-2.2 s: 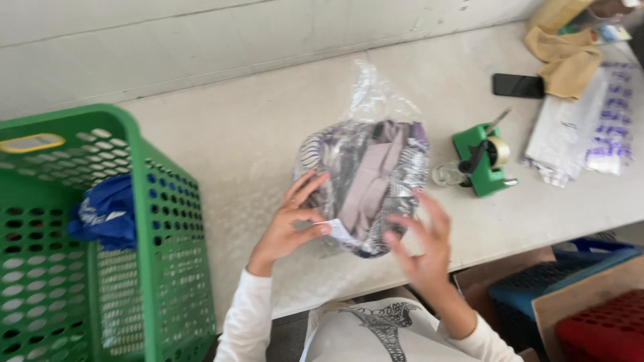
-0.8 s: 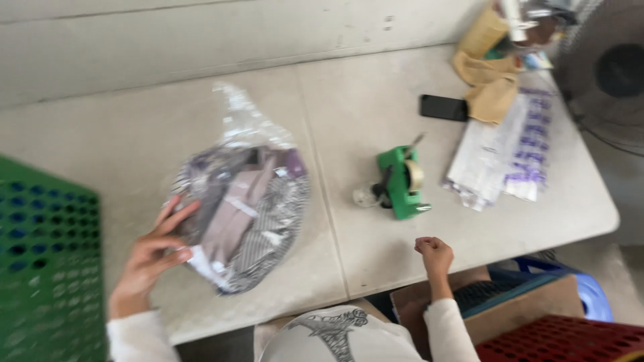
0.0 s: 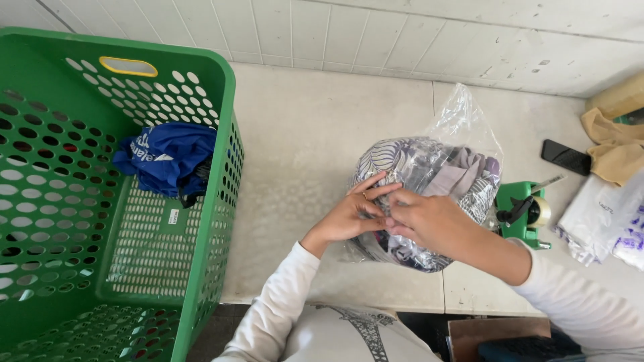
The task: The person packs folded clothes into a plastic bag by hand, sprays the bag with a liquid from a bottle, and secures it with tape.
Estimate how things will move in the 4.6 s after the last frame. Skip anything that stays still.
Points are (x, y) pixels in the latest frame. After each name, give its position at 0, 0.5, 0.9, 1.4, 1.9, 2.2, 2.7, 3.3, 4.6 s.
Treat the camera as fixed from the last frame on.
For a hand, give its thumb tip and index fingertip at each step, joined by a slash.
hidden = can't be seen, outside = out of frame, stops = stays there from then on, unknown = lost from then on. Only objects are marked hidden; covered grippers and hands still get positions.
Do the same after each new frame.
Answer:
clear plastic bag of folded clothes: (425, 196) (426, 193) (421, 197) (425, 197) (430, 213) (432, 209) (428, 210) (424, 208) (423, 211)
left hand: (395, 225)/(390, 226) (392, 231)/(389, 220) (390, 210)/(380, 210) (360, 168)/(364, 155) (379, 168)/(374, 152) (458, 131)/(444, 111) (453, 122)/(446, 120) (446, 137)/(446, 123) (452, 153)/(458, 142)
right hand: (392, 231)/(409, 225) (405, 234)/(429, 221) (420, 207)/(433, 193) (461, 117)/(478, 112) (460, 104)/(457, 106) (452, 95)/(453, 87) (460, 121)/(462, 125) (457, 129)/(460, 124) (459, 159)/(462, 144)

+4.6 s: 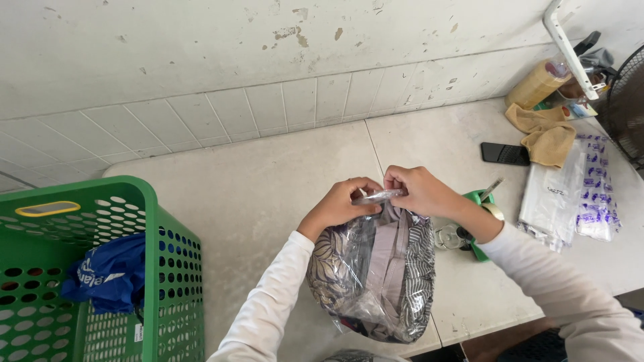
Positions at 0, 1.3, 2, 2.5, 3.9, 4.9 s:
clear plastic bag of folded clothes: (372, 267) (370, 273) (387, 286) (393, 279) (449, 269) (417, 275)
left hand: (380, 206)/(383, 192) (363, 213)/(364, 208) (357, 248)/(353, 219) (357, 244)/(364, 224) (421, 242)/(431, 224) (406, 245)/(417, 219)
right hand: (392, 205)/(390, 191) (382, 216)/(375, 214) (371, 228)/(365, 232) (426, 229)/(423, 214) (502, 289)/(510, 297) (422, 234)/(442, 256)

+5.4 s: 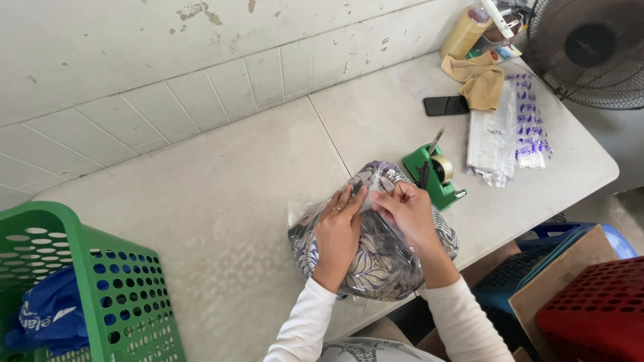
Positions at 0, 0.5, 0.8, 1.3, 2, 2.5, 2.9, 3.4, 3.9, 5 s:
clear plastic bag of folded clothes: (372, 236) (372, 236) (379, 234) (389, 224) (345, 252) (347, 259) (347, 258) (346, 256) (348, 256) (312, 257)
left hand: (356, 210)/(365, 186) (355, 218)/(378, 206) (355, 214)/(377, 205) (310, 200)/(301, 192) (310, 193)/(301, 203) (392, 209)/(381, 206) (395, 211)/(387, 211) (393, 211)/(387, 209) (393, 212)/(387, 208) (418, 255)/(414, 252)
right hand: (373, 195)/(392, 208) (387, 212)/(408, 222) (407, 210)/(427, 207) (427, 194)/(432, 179) (403, 294)/(394, 290) (466, 212)/(470, 204) (459, 182)/(455, 186) (466, 205)/(470, 218) (455, 206)/(463, 222) (443, 282)/(460, 293)

